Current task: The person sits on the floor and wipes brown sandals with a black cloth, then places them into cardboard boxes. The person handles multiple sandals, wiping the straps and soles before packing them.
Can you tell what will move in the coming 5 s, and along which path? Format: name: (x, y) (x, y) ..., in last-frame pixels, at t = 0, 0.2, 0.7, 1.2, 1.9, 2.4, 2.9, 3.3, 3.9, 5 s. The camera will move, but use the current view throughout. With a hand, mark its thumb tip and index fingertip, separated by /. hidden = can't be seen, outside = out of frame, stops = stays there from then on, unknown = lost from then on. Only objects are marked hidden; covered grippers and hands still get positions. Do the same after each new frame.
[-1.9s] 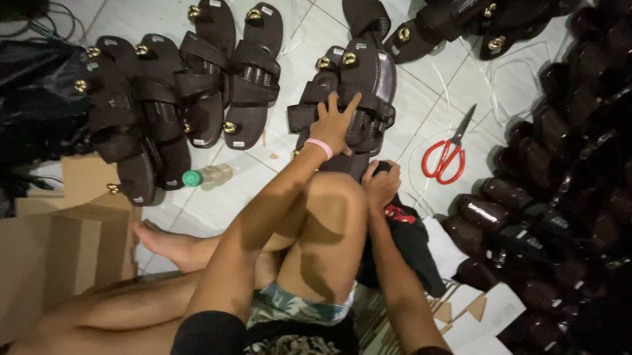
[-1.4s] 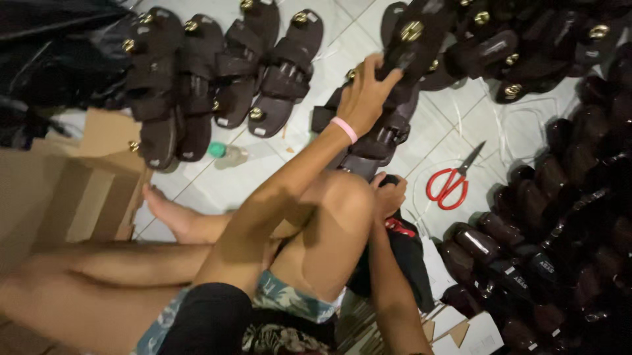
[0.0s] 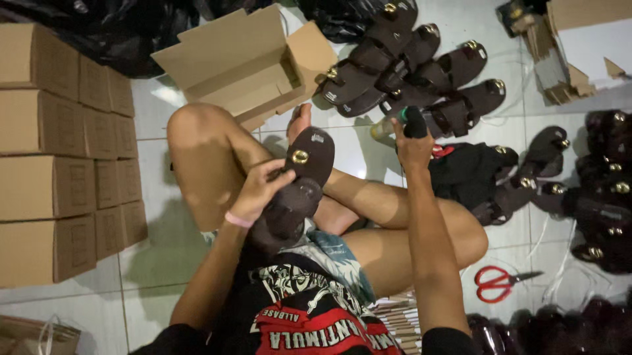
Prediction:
brown sandal with gold ring: (298, 182) (309, 182) (321, 175) (344, 170) (321, 134) (324, 124) (378, 119) (383, 126) (379, 129) (350, 114)
brown sandal with gold ring: (269, 235) (274, 231) (335, 156) stops
black cloth with red print: (456, 168) (454, 168) (446, 159) (448, 159) (459, 167) (459, 171) (409, 162) (406, 163) (405, 162) (399, 162)
plastic bottle with green cap: (389, 125) (387, 124) (425, 111) (433, 113) (396, 121) (402, 116) stops
left hand: (293, 179)/(295, 169) (295, 153)/(300, 153) (325, 189)/(321, 167) (334, 170)/(338, 174) (313, 171)/(303, 146) (323, 172)/(312, 139) (362, 203)/(345, 143) (364, 206)/(347, 150) (367, 204)/(347, 149) (335, 166)/(338, 150)
right hand: (394, 120)/(407, 113) (391, 118)/(409, 107) (468, 111)/(458, 122) (473, 112)/(459, 124) (406, 112)/(420, 108) (413, 129)/(421, 132) (351, 189)/(358, 181) (358, 194)/(361, 179) (347, 198)/(352, 187) (354, 179)/(358, 175)

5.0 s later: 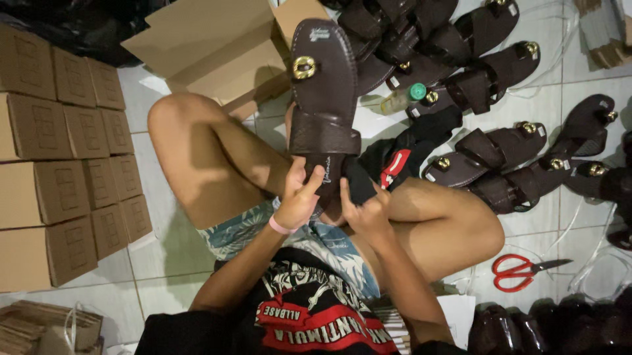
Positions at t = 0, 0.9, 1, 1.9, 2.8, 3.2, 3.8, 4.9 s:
brown sandal with gold ring: (324, 113) (344, 141) (347, 142) (341, 151) (181, 259) (173, 222) stops
brown sandal with gold ring: (319, 155) (319, 155) (319, 155) (319, 155) (319, 155) (319, 155) (319, 159) (330, 169)
black cloth with red print: (397, 158) (407, 146) (412, 143) (417, 140) (399, 150) (396, 149) (399, 139) (391, 139)
left hand: (321, 166)/(325, 147) (315, 186)/(318, 165) (315, 184)/(318, 166) (312, 191)/(313, 179) (158, 296)/(163, 294) (198, 228)/(182, 226) (323, 203)/(330, 181) (315, 210)/(328, 202)
right hand: (345, 179)/(350, 174) (370, 185)/(388, 159) (375, 178)/(396, 156) (379, 174)/(394, 158) (386, 155)/(394, 143) (380, 153)/(386, 145) (364, 169)/(370, 165) (382, 188)/(385, 185)

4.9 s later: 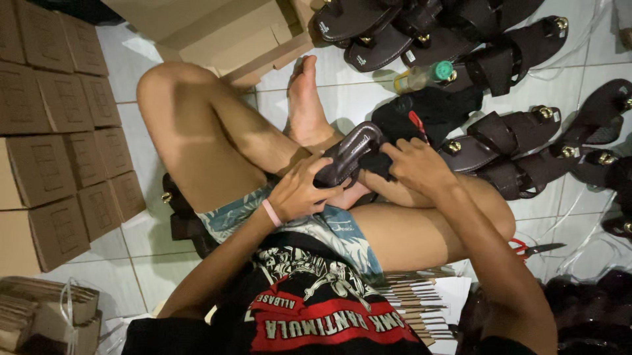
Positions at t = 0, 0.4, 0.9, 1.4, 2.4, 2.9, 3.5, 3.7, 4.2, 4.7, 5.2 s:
brown sandal with gold ring: (346, 158) (343, 164) (332, 164) (332, 124) (341, 160) (247, 202) (195, 238) (187, 242) stops
brown sandal with gold ring: (349, 16) (349, 16) (349, 16) (349, 16) (349, 16) (349, 16) (349, 16) (349, 16) (349, 16) (364, 15) (294, 198)
brown sandal with gold ring: outside outside outside outside outside outside outside outside outside outside (344, 141)
black cloth with red print: (410, 123) (411, 124) (422, 118) (405, 138) (416, 137) (438, 127) (427, 117) (424, 115) (436, 129) (440, 121) (436, 117)
plastic bottle with green cap: (423, 77) (423, 77) (423, 77) (423, 77) (423, 77) (423, 77) (420, 79) (418, 76) (480, 96) (457, 81) (418, 80)
left hand: (324, 197)/(340, 191) (320, 206)/(340, 195) (328, 200)/(342, 197) (337, 163)/(320, 125) (313, 179)/(318, 143) (216, 224)/(219, 202) (197, 251)/(174, 230) (185, 206)/(171, 183) (386, 42)/outside (379, 59)/outside (290, 258)/(264, 193)
right hand: (396, 176)/(399, 173) (390, 181)/(399, 178) (366, 156)/(394, 143) (346, 175)/(365, 176) (369, 179)/(371, 171) (415, 139)/(436, 134) (433, 75)/(455, 64) (430, 74)/(456, 68) (539, 100)/(515, 103) (500, 76)/(495, 98) (429, 83)/(443, 71)

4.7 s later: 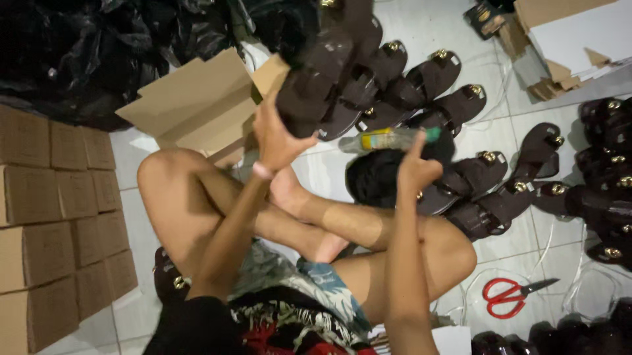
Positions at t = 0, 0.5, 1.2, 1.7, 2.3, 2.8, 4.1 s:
brown sandal with gold ring: (306, 104) (268, 254) (290, 218) (284, 178) (296, 180) (298, 173) (304, 217)
brown sandal with gold ring: (328, 57) (285, 193) (205, 205) stops
black cloth with red print: (387, 173) (375, 169) (359, 194) (353, 202) (347, 203) (342, 209) (356, 193)
plastic bottle with green cap: (392, 140) (354, 142) stops
left hand: (316, 132)/(277, 87) (263, 310)/(236, 248) (258, 228)/(276, 200) (272, 200)/(268, 167) (253, 175)/(259, 149) (266, 181)/(298, 168) (276, 216)/(297, 195)
right hand: (422, 133)/(426, 150) (363, 144)/(372, 135) (332, 237)/(339, 203) (323, 227)/(326, 211) (317, 230)/(320, 232) (290, 245)/(310, 247) (314, 236)/(349, 232)

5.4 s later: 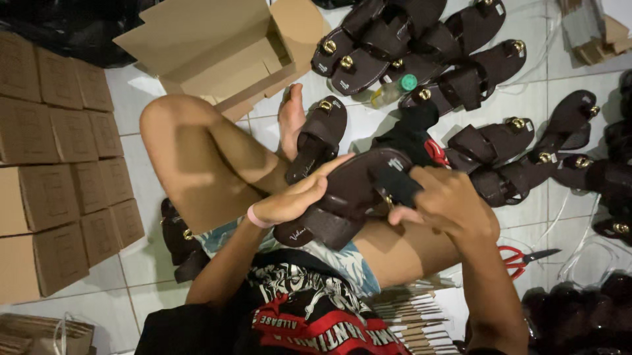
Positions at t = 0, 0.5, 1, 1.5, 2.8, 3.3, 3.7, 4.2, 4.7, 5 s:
brown sandal with gold ring: (346, 197) (230, 268) (171, 261) stops
brown sandal with gold ring: (317, 138) (317, 138) (315, 137) (321, 103) (325, 104) (331, 108) (359, 134) (358, 142) (357, 152) (354, 157)
black cloth with red print: (407, 153) (400, 145) (393, 145) (391, 150) (387, 164) (387, 175) (410, 174) (393, 162) (419, 148) (418, 153)
left hand: (326, 177)/(349, 155) (247, 258)/(254, 229) (317, 175)/(293, 134) (330, 154)/(292, 128) (270, 160)/(310, 132) (313, 169)/(313, 146) (316, 180)/(320, 169) (317, 184)/(324, 167) (317, 188)/(322, 172) (321, 192)/(323, 170)
right hand: (389, 218)/(426, 196) (414, 144)/(417, 134) (386, 155)/(403, 170) (351, 182)/(353, 173) (337, 210)/(343, 198) (344, 232)/(358, 217) (382, 197)/(407, 177) (354, 188)/(405, 184) (388, 154)/(422, 149) (393, 154)/(417, 145)

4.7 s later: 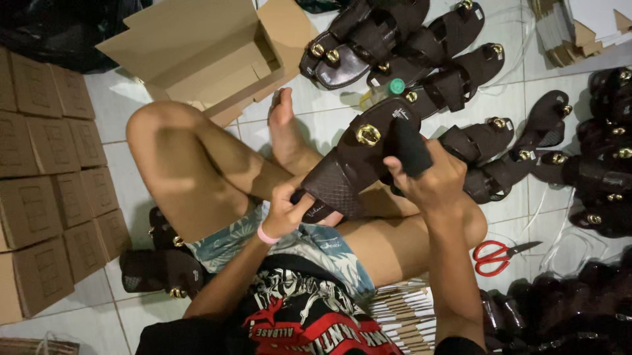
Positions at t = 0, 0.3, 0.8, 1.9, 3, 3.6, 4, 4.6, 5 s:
brown sandal with gold ring: (355, 158) (354, 163) (360, 170) (163, 320) (149, 321) stops
black cloth with red print: (410, 150) (409, 155) (413, 154) (413, 154) (413, 154) (413, 154) (413, 154) (383, 154) (369, 167)
red-handled scissors: (500, 255) (500, 255) (500, 255) (543, 191) outside outside hidden hidden hidden
left hand: (313, 193)/(317, 177) (317, 197)/(318, 175) (309, 196)/(322, 176) (191, 344)/(186, 343) (288, 261)/(283, 249) (278, 263)/(277, 256) (287, 245)/(289, 238) (377, 181)/(355, 135) (344, 174)/(337, 163)
right hand: (384, 158)/(416, 152) (387, 157)/(411, 149) (524, 214)/(489, 216) (525, 183)/(551, 179) outside unknown

